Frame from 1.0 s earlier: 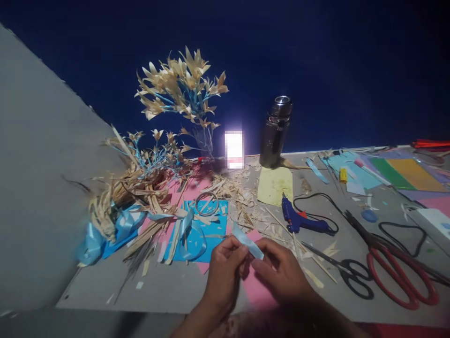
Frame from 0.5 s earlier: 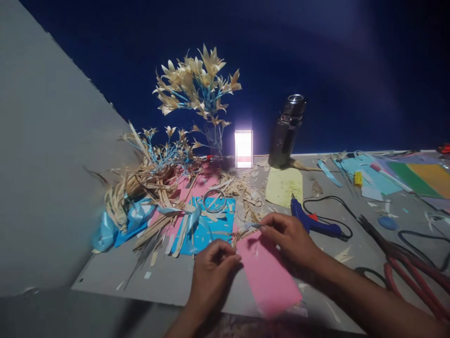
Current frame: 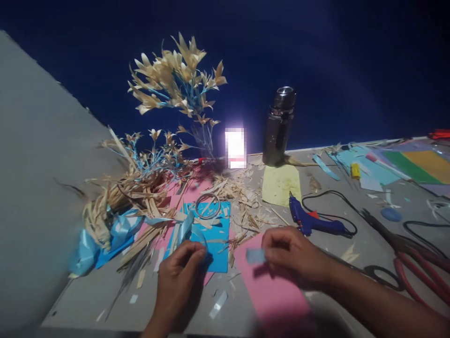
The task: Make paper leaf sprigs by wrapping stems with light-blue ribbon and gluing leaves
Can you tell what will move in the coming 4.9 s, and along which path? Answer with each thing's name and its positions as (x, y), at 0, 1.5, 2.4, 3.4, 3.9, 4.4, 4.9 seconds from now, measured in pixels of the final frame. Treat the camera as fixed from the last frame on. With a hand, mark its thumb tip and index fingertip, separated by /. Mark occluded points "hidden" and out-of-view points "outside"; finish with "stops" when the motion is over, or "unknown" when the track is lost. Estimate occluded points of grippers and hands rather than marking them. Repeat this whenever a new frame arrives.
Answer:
light-blue ribbon piece: (257, 255) (274, 294) stops
pale dried husk strip: hidden (255, 235) (256, 238) (269, 248) (268, 246) (265, 250) (262, 244)
left hand: (200, 246)/(203, 252) (251, 220)/(249, 233) (245, 221)/(243, 228) (257, 235)/(247, 243) (252, 232)/(242, 242) (257, 238)/(245, 249) (251, 224)/(246, 239)
right hand: (261, 256)/(266, 263) (257, 248)/(265, 253) (264, 252)/(270, 251) (275, 249)/(270, 237) (277, 243)/(274, 234) (276, 256)/(273, 240) (271, 259)/(270, 241)

